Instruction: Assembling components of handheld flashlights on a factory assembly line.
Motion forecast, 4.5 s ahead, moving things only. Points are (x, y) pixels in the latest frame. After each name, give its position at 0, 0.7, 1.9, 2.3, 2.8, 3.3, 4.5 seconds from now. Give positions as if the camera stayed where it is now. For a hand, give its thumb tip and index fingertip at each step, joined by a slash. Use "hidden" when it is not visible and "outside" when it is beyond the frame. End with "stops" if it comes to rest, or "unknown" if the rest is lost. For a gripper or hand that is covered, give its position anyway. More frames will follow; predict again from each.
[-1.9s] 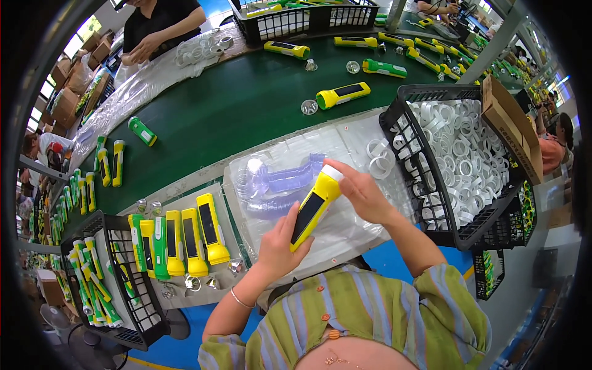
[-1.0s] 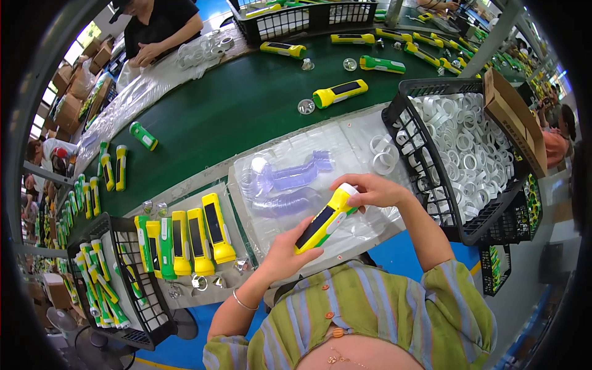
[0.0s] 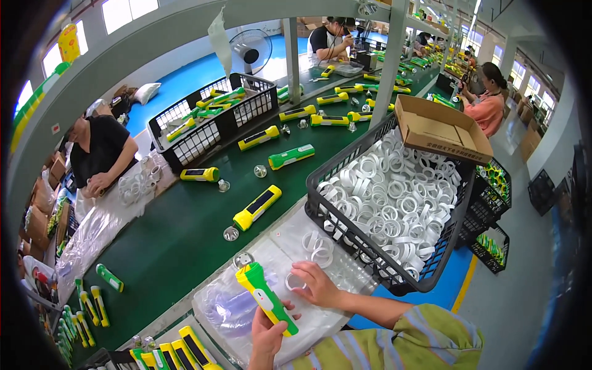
yellow and green solar flashlight: (266, 299) (274, 342) (198, 339) (215, 343) (229, 337) (232, 329) outside
yellow and green solar flashlight: (257, 207) (257, 207) (257, 207) (257, 207) (257, 207) (257, 207) (236, 222)
left hand: (286, 322)/(275, 299) (277, 336)/(262, 318) (259, 343)/(249, 319) (273, 344)/(258, 319) (280, 338)/(265, 314) (282, 330)/(254, 309) (235, 249)/(219, 225)
right hand: (295, 292)/(294, 270) (289, 352)/(282, 327) (276, 353)/(265, 327) (284, 351)/(274, 327) (291, 349)/(284, 324) (283, 336)/(272, 310) (196, 121)/(210, 76)

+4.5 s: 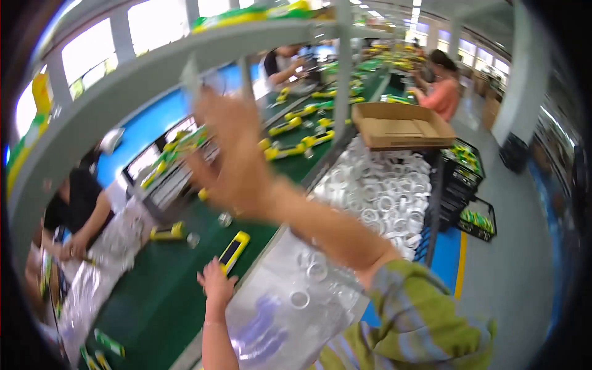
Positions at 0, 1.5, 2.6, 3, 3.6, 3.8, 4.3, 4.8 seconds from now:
yellow and green solar flashlight: (231, 253) (306, 366) (304, 368) (312, 366) (313, 364) (317, 363) (305, 342) (293, 323)
white plastic bezel ring: (299, 299) (299, 299) (299, 299) (299, 299) (296, 348) (302, 350) (299, 315) (298, 297)
clear plastic lens disc: hidden hidden (294, 329) (294, 354) (299, 346) hidden hidden hidden
left hand: (235, 280)/(216, 259) (313, 357)/(292, 337) (288, 362)/(288, 346) (301, 358)/(295, 344) (298, 356)/(295, 341) (304, 351)/(298, 336) (300, 362)/(300, 338) (291, 347)/(280, 332)
right hand: (189, 162)/(197, 116) outside/(275, 353) (306, 329)/(296, 327) (317, 352)/(304, 351) (311, 357)/(300, 351) (311, 362)/(295, 350) (304, 326)/(288, 307) (296, 300)/(281, 286)

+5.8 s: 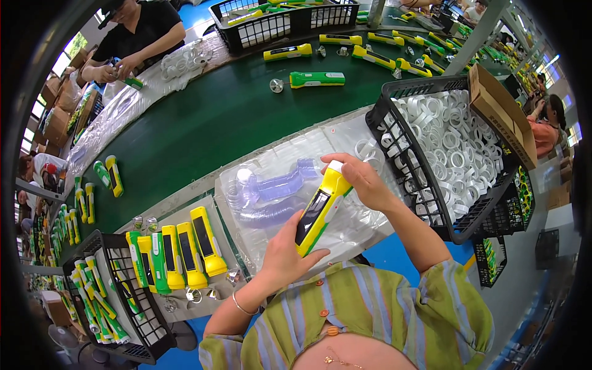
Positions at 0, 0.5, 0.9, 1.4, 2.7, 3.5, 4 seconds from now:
yellow and green solar flashlight: (320, 211) (320, 221) (318, 251) (317, 250) (308, 182) (315, 242) (297, 243)
white plastic bezel ring: (339, 169) (326, 188) (319, 246) (317, 244) (328, 147) (316, 237) (310, 218)
left hand: (325, 252)/(303, 211) (335, 257)/(314, 215) (333, 262)/(323, 222) (337, 246)/(319, 221) (311, 216)/(294, 194) (327, 254)/(327, 225) (323, 245)/(326, 214)
right hand: (343, 166)/(325, 161) (329, 184)/(308, 172) (306, 271)/(287, 218) (318, 242)/(295, 219) (325, 143)/(312, 145) (311, 262)/(282, 221) (302, 220)/(287, 216)

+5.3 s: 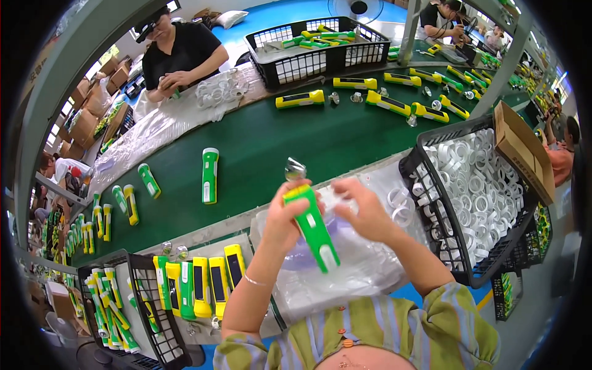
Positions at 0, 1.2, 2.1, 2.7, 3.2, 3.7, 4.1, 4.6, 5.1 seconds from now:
yellow and green solar flashlight: (312, 227) (339, 302) (340, 297) (346, 299) (348, 286) (363, 281) (353, 252) (357, 261) (285, 173)
white plastic bezel ring: (402, 215) (402, 215) (402, 215) (358, 266) (359, 257) (387, 246) (374, 210) (379, 218) (294, 146)
left hand: (306, 202)/(307, 183) (334, 282)/(341, 265) (333, 280)/(336, 268) (339, 284)/(347, 270) (350, 283)/(342, 262) (328, 283)/(367, 290) (337, 271)/(349, 258) (334, 285)/(360, 273) (284, 199)/(272, 188)
right hand: (330, 219)/(329, 194) (348, 289)/(343, 250) (388, 241)/(394, 233) (362, 281)/(356, 269) (350, 270)/(353, 248) (382, 250)/(381, 225) (385, 211)/(367, 194) (393, 201)/(356, 199) (328, 133)/(330, 131)

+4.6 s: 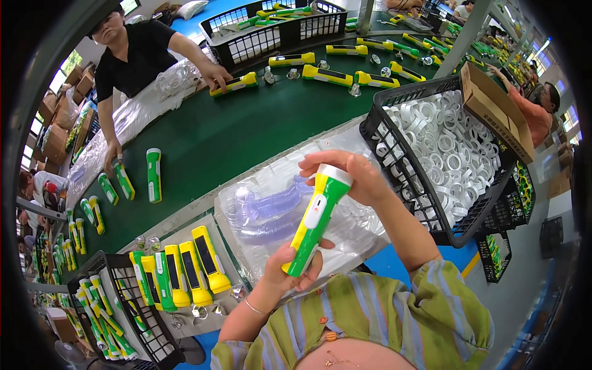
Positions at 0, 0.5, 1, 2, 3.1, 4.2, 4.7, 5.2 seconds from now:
yellow and green solar flashlight: (315, 222) (242, 143) (166, 159) stops
yellow and green solar flashlight: (327, 76) (327, 76) (318, 83) (307, 261) (299, 273) (307, 272) stops
white plastic bezel ring: (335, 175) (251, 116) (164, 136) stops
white plastic bezel ring: (369, 170) (369, 170) (369, 170) (369, 170) (369, 170) (369, 170) (368, 176) (306, 241)
left hand: (299, 253)/(328, 239) (245, 174)/(233, 164) (209, 157)/(199, 146) (323, 264)/(322, 225) (290, 253)/(301, 241) (308, 261)/(312, 241) (305, 254)/(309, 239) (304, 254)/(309, 236)
right hand: (348, 157)/(311, 160) (284, 103)/(286, 101) (325, 95)/(331, 87) (324, 215)/(306, 195) (311, 241)/(302, 216) (329, 260)/(319, 255) (367, 188)/(371, 184) (318, 256)/(311, 242)

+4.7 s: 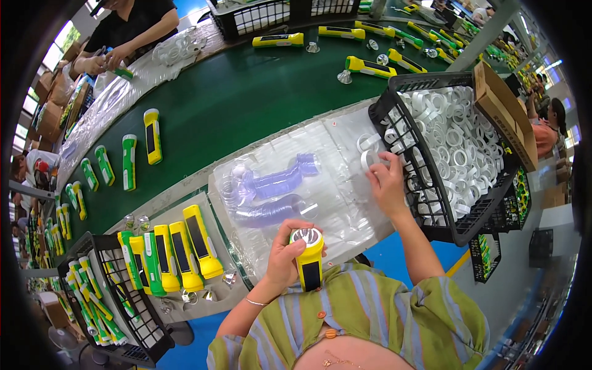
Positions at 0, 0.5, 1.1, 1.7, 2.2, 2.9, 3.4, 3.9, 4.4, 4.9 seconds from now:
yellow and green solar flashlight: (309, 260) (307, 263) (317, 214) (313, 221) (320, 222) (275, 149) (167, 111) (160, 127) stops
yellow and green solar flashlight: (371, 68) (371, 68) (371, 68) (371, 68) (371, 68) (371, 68) (359, 72) (279, 206) (310, 259) (313, 271)
white plastic bezel ring: (375, 161) (309, 230) (340, 178) (347, 192) (338, 173) (286, 104) (163, 93) (155, 105) stops
left hand: (303, 241)/(308, 225) (302, 242)/(308, 221) (322, 247)/(301, 210) (301, 250)/(301, 211) (297, 243)/(330, 235) (291, 200)/(276, 180) (199, 131)/(178, 118) (283, 174)/(278, 153) (324, 258)/(324, 218) (325, 255)/(318, 218)
right hand: (371, 174)/(375, 169) (318, 244)/(311, 229) (332, 189)/(336, 160) (344, 182)/(331, 176) (345, 165)/(312, 162) (288, 109)/(279, 108) (344, 75)/(343, 61) (308, 160)/(302, 133) (315, 238)/(293, 214) (326, 300)/(286, 223)

